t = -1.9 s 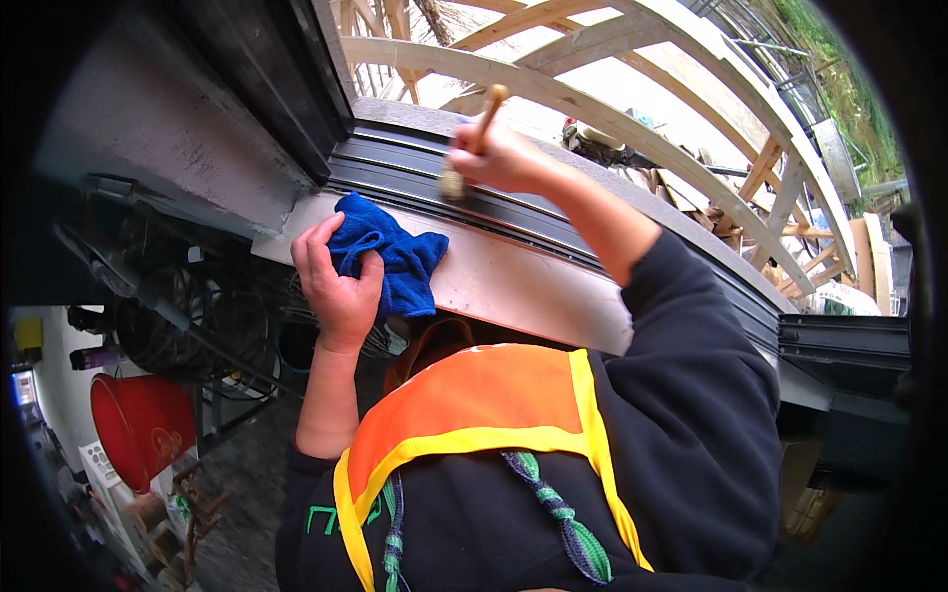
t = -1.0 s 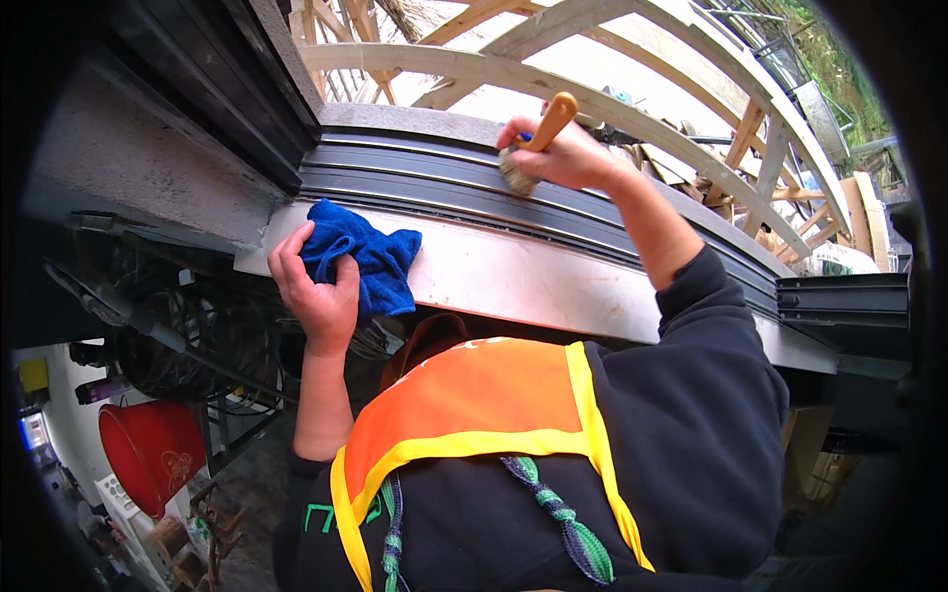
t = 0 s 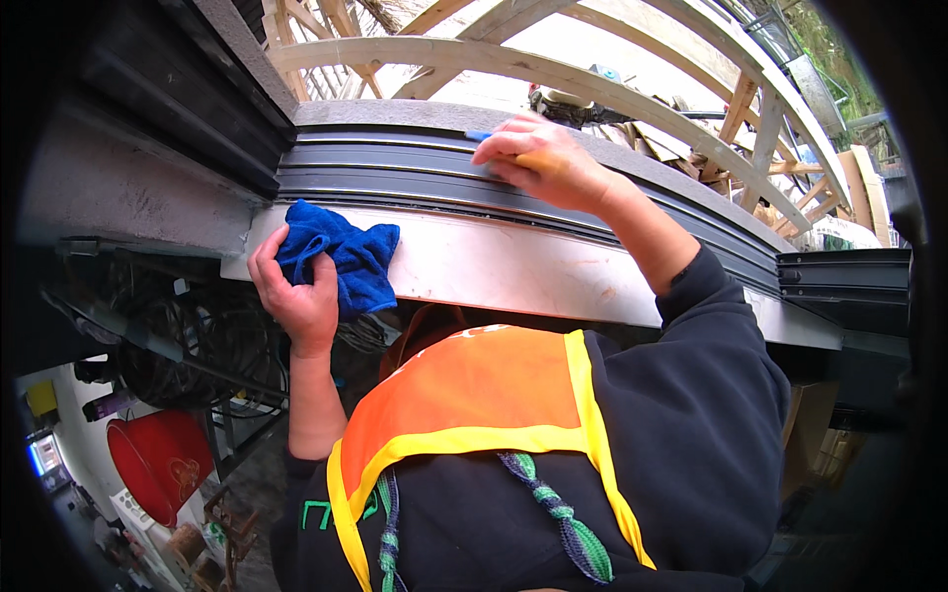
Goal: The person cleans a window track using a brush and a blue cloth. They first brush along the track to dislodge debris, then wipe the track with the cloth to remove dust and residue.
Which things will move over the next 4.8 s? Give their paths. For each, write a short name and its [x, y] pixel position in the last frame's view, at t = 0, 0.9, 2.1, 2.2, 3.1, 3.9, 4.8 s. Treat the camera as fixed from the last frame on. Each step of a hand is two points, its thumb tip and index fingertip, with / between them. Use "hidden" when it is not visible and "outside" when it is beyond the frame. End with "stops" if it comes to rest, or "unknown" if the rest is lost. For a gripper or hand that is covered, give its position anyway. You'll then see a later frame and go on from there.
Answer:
blue cloth: [341, 258] [423, 173] [478, 249] [486, 249] [509, 168] [414, 276] [493, 180]
paintbrush with orange handle: [536, 161] [686, 269] stops
small blue plastic scraper: [478, 136] [727, 247] [744, 291] [745, 291] hidden [745, 306] [745, 306]
left hand: [315, 251]/[287, 228] [422, 128]/[423, 104] [389, 198]/[413, 165] [408, 189]/[427, 152] [267, 141]/[270, 115] [180, 295]/[171, 251] [401, 159]/[355, 147]
right hand: [496, 168]/[485, 162] [702, 276]/[709, 251] [740, 289]/[749, 278] [744, 288]/[755, 280] [786, 179]/[749, 132] [743, 240]/[739, 219] [614, 203]/[644, 208]

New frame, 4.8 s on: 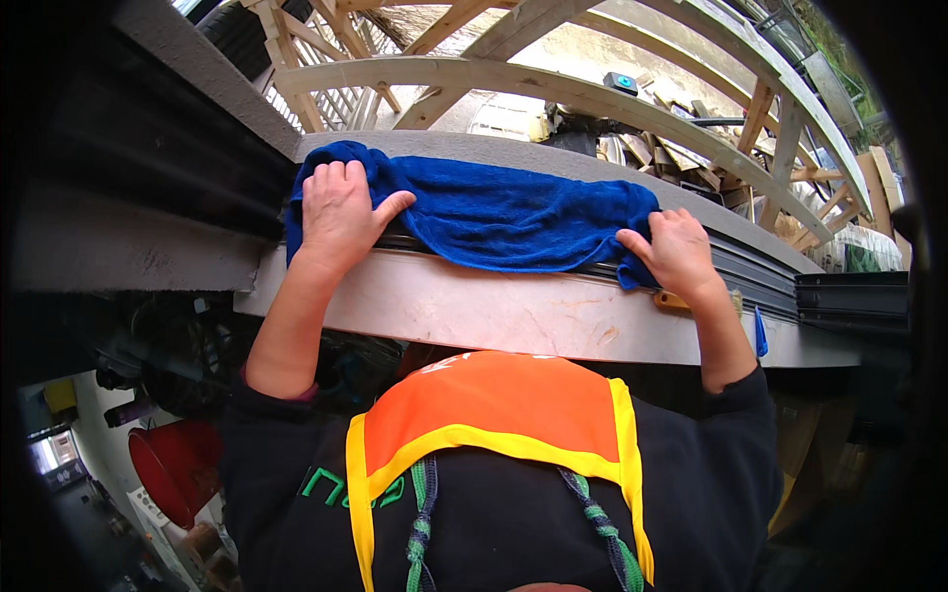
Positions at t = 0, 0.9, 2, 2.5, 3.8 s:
blue cloth: [496, 215] [506, 208] [505, 26] [516, 21] [446, 168]
left hand: [403, 195]/[357, 184] [383, 194]/[379, 162] outside outside [400, 144]/[415, 123]
right hand: [623, 233]/[655, 236] [623, 233]/[635, 230] [671, 2]/outside [769, 58]/[760, 47] [460, 132]/[448, 130]

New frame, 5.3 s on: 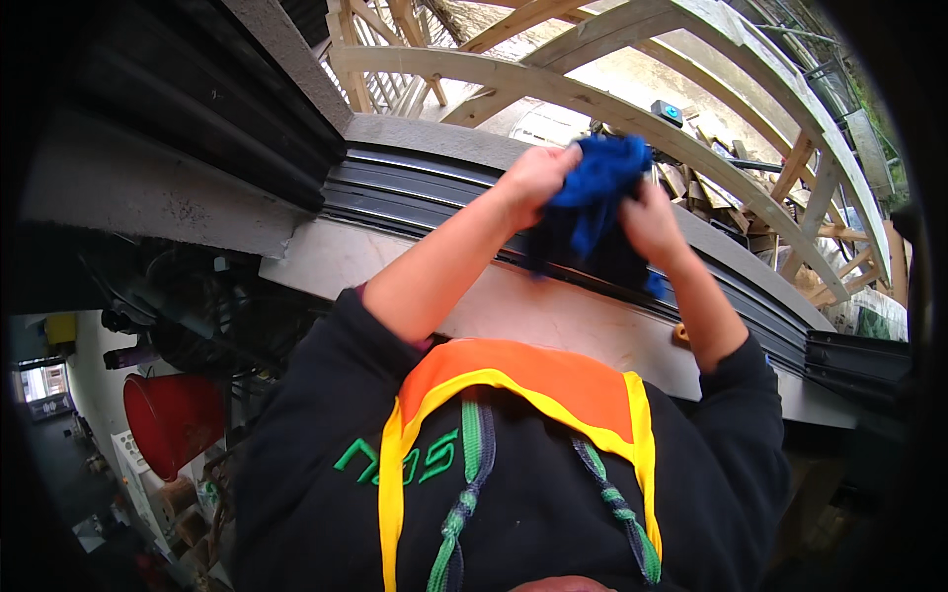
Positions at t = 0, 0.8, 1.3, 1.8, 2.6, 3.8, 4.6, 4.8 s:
blue cloth: [595, 200] [499, 206] [585, 241] [512, 224] [588, 40] [548, 239] [483, 209] [605, 240]
left hand: [578, 153]/[582, 170] [374, 157]/[341, 142] [535, 246]/[507, 190] [484, 174]/[491, 166] outside [410, 127]/[375, 119] [451, 167]/[454, 156] [597, 241]/[589, 196]
right hand: [612, 192]/[603, 182] [631, 211]/[629, 183] [692, 263]/[705, 252] [543, 203]/[539, 200] [728, 65]/[727, 72] [686, 219]/[698, 206] [518, 215]/[526, 212] [630, 242]/[632, 234]

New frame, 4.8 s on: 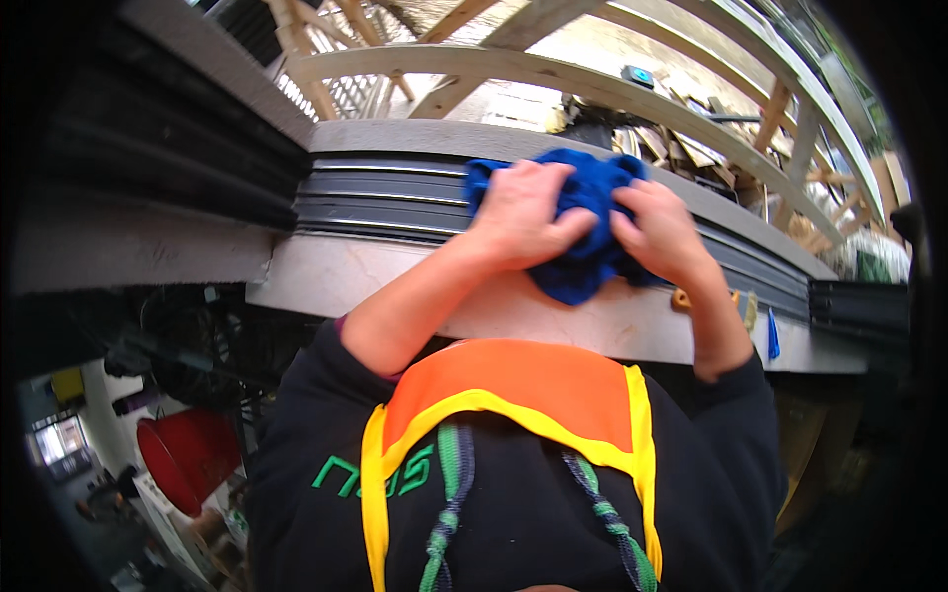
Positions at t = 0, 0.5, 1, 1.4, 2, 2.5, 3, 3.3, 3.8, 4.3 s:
blue cloth: [590, 215] [533, 236] [622, 243] [483, 243] [489, 294] [391, 346] [484, 248] [513, 267] [498, 291] [523, 323]
left hand: [582, 217]/[567, 171] [468, 199]/[452, 168] [607, 247]/[604, 204] [407, 177]/[358, 171] [452, 292]/[469, 262] [248, 296]/[238, 291] [449, 229]/[429, 203] [522, 314]/[518, 300] [378, 317]/[393, 298] [477, 251]/[494, 247]
right hand: [616, 213]/[617, 204] [598, 264]/[603, 235] [659, 245]/[667, 225] [566, 268]/[571, 232] [560, 288]/[541, 270] [525, 354]/[514, 347] [617, 238]/[620, 211] [611, 280]/[592, 259] [626, 297]/[617, 279] [608, 314]/[610, 306]

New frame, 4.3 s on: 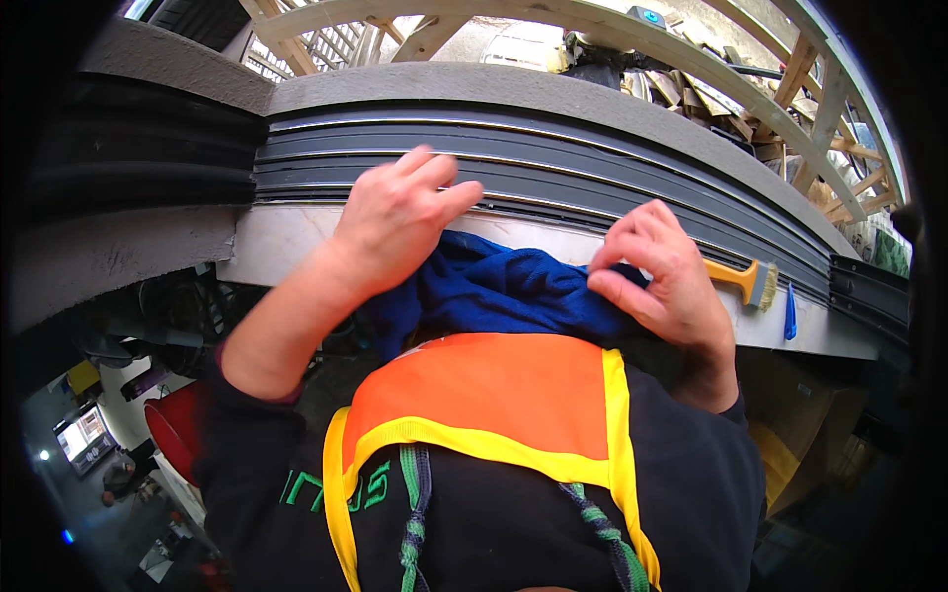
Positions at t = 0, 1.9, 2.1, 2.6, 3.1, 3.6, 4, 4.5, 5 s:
blue cloth: [496, 292] [470, 281] stops
left hand: [445, 207]/[465, 202] [459, 199]/[469, 204] [464, 168]/[472, 171] [448, 200]/[465, 201] [458, 173]/[468, 174] [541, 205]/[550, 188] [551, 210]/[555, 201] [518, 70]/[535, 70] [518, 113]/[521, 117]

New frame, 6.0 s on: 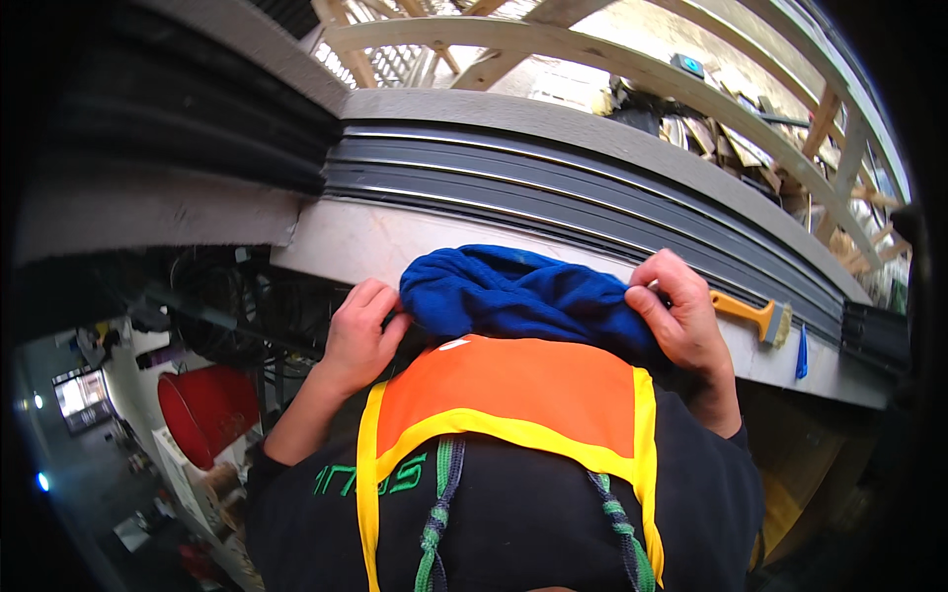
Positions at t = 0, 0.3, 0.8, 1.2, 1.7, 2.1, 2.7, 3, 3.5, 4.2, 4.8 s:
blue cloth: [518, 299] [497, 285] [426, 147] [413, 193] [427, 162] [411, 169] [397, 157] [400, 155] [394, 154] [430, 169] [405, 182]
left hand: [404, 319]/[394, 305] [273, 251]/[270, 250] [339, 217]/[324, 201] [348, 221]/[337, 218] [404, 219]/[386, 210] [398, 220]/[388, 219] [401, 221]/[389, 220] [404, 219]/[392, 218] [404, 222]/[394, 219] [384, 253]/[375, 243] [380, 228]/[373, 222]
right hand: [633, 296]/[636, 289] [761, 218]/[751, 224] [507, 160]/[485, 143] [422, 168]/[418, 151] [434, 89]/[414, 65] [395, 158]/[375, 134] [391, 137]/[380, 112] [384, 132]/[374, 101] [391, 133]/[382, 103] [435, 147]/[428, 113] [372, 155]/[369, 122]

